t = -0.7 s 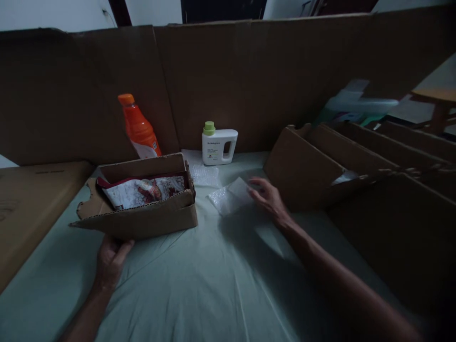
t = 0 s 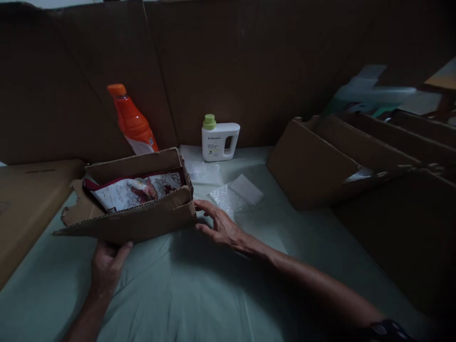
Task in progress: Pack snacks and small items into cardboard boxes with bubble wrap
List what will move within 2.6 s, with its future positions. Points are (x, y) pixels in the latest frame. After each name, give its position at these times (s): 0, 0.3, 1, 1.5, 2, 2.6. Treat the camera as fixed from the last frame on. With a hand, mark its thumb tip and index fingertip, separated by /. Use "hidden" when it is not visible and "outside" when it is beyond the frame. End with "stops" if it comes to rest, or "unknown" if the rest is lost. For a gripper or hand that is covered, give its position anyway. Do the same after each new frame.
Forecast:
open cardboard box with snack packet: (132, 199) (134, 200) (141, 199) (137, 206) stops
bubble wrap sheet: (235, 195) (234, 193) (233, 201) (195, 320) outside outside
left hand: (133, 239)/(121, 230) (133, 238)/(122, 228) (125, 241)/(101, 225) (176, 330)/(180, 307) outside outside
right hand: (195, 228)/(188, 202) (219, 208)/(213, 199) (249, 194)/(244, 192) (205, 277)/(197, 271) (203, 277)/(192, 247) (208, 279)/(195, 269)

